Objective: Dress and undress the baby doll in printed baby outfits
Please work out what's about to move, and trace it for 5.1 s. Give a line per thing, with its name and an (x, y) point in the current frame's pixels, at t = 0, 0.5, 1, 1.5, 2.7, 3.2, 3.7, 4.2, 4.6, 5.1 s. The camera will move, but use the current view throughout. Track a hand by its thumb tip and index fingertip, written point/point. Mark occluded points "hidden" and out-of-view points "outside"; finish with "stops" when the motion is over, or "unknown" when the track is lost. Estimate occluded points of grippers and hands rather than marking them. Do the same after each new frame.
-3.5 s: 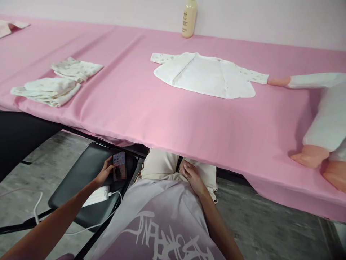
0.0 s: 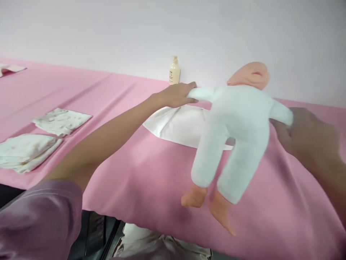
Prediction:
baby doll with white cloth body: (240, 117) (201, 113) (194, 117) (194, 115) (190, 113) (189, 113) (192, 114) (201, 117) (200, 118) (197, 113)
white printed baby shirt: (178, 126) (178, 126) (178, 126) (178, 126) (168, 125) (168, 124) stops
left hand: (197, 103)/(194, 94) (172, 104)/(170, 100) (171, 106)/(168, 103) (169, 106)/(163, 99) (170, 106)/(168, 107) unknown
right hand: (273, 120)/(285, 117) (225, 115)/(230, 113) (218, 119)/(223, 116) (218, 113)/(220, 104) (177, 97)/(176, 91) (162, 99)/(173, 106) (164, 103)/(170, 104) (168, 108)/(171, 107) (168, 109)/(172, 108) (199, 99)/(198, 89)

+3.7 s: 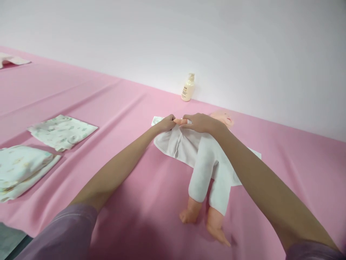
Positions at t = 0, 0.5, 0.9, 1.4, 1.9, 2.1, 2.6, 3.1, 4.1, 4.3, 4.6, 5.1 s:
baby doll with white cloth body: (214, 146) (219, 146) (217, 146) (218, 145) (216, 144) (213, 143) (199, 142) (193, 139) stops
white printed baby shirt: (180, 144) (182, 145) (181, 145) (182, 145) (182, 145) (178, 144) (224, 167) (219, 164) (172, 134) stops
left hand: (177, 124)/(175, 122) (178, 120)/(176, 120) (181, 119)/(178, 120) (182, 119)/(179, 120) (186, 123)/(179, 124) (185, 123)/(180, 124) (185, 119)/(181, 120) (188, 117)/(182, 119) (178, 113)/(175, 116) (176, 113)/(172, 112) (169, 133)/(165, 132) (167, 138)/(159, 139)
right hand: (180, 125)/(185, 125) (182, 128)/(183, 125) (181, 128)/(184, 126) (220, 127)/(218, 115) (234, 145)/(234, 140) (237, 144)/(235, 140) (223, 140)/(222, 134) (215, 136)/(215, 130) (217, 145)/(222, 138) stops

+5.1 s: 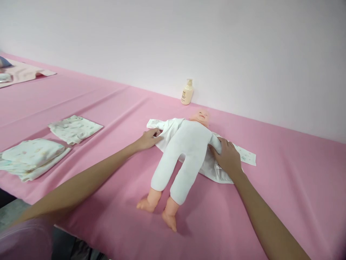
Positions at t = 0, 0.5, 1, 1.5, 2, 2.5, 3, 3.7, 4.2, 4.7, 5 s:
white printed baby shirt: (169, 132) (164, 133) (165, 133) (168, 138) (209, 167) (165, 140) (166, 138) (220, 163) (212, 163) (220, 162) (220, 162)
left hand: (163, 137)/(156, 137) (155, 133)/(149, 130) (156, 129)/(155, 127) (173, 122)/(177, 120) (179, 124)/(181, 121) (178, 118)/(178, 123) (175, 119)/(177, 121) (225, 138)/(224, 131) (235, 138)/(224, 135) (223, 141)/(228, 135) (218, 139)/(226, 137)
right hand: (210, 145)/(216, 139) (210, 145)/(216, 139) (210, 145)/(216, 139) (210, 144)/(216, 139) (210, 145)/(216, 139) (210, 144)/(216, 140) (216, 152)/(214, 141) (258, 129)/(242, 132) (220, 149)/(225, 151) (237, 145)/(239, 148) (239, 145)/(239, 148)

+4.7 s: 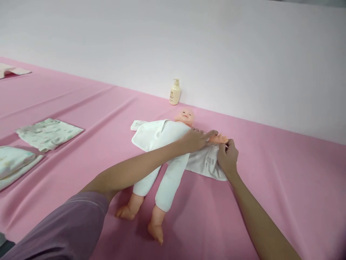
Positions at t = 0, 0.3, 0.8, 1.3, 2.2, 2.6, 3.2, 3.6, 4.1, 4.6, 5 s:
white printed baby shirt: (204, 160) (205, 161) (204, 163) (203, 160) (199, 159) (198, 162) (199, 145) (199, 148) (201, 149) (200, 148) (201, 152)
left hand: (208, 140)/(213, 133) (204, 138)/(211, 135) (204, 143)/(210, 138) (207, 141)/(202, 134) (200, 141)/(199, 133) (195, 130)/(199, 131) (191, 123)/(194, 126) (167, 134)/(172, 131) (156, 159)/(159, 152) (150, 157)/(151, 160) (148, 160)/(150, 162)
right hand: (221, 143)/(223, 146) (223, 143)/(223, 146) (222, 145)/(225, 147) (220, 146)/(222, 148) (208, 145)/(211, 147) (196, 141)/(198, 142) (193, 164)/(197, 171) (203, 172)/(207, 170) (204, 167)/(202, 163) (206, 175)/(204, 172) (213, 176)/(207, 178)

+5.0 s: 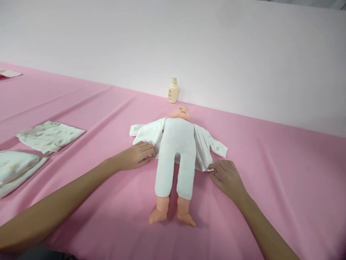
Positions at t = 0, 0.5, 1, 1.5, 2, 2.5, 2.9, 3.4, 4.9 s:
white printed baby shirt: (202, 147) (203, 148) (203, 153) (205, 153) (205, 149) (202, 138) (192, 135) (193, 136) (206, 147)
left hand: (152, 157)/(154, 159) (165, 141)/(164, 140) (209, 141)/(207, 134) (208, 141)/(209, 132) (204, 131)/(206, 130) (193, 115)/(193, 117) (181, 115)/(181, 119) (185, 114)/(185, 117) (144, 127)/(143, 128)
right hand: (215, 169)/(210, 170) (216, 163)/(217, 156) (216, 142)/(214, 140) (219, 145)/(217, 135) (211, 155)/(222, 161) (203, 145)/(217, 155) (185, 160)/(186, 162) (191, 160)/(192, 160) (213, 143)/(214, 141)

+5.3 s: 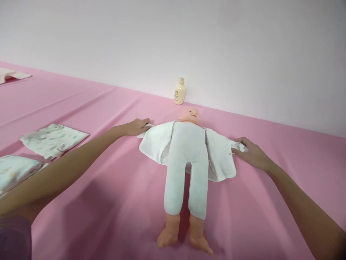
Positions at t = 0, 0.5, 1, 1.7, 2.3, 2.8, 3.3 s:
baby doll with white cloth body: (189, 144) (196, 144) (194, 144) (194, 143) (197, 145) stops
white printed baby shirt: (218, 154) (224, 156) (226, 157) (164, 140) (162, 143) stops
left hand: (152, 126)/(147, 129) (153, 125)/(147, 129) (149, 124)/(146, 125) (142, 129)/(140, 129) (146, 131)/(151, 131) (149, 134)/(152, 130) (145, 132)/(148, 128)
right hand: (231, 148)/(235, 145) (235, 153)/(238, 150) (248, 151)/(252, 153) (213, 141)/(213, 137) (164, 129)/(166, 125) (166, 127)/(168, 126) (166, 127)/(167, 122)

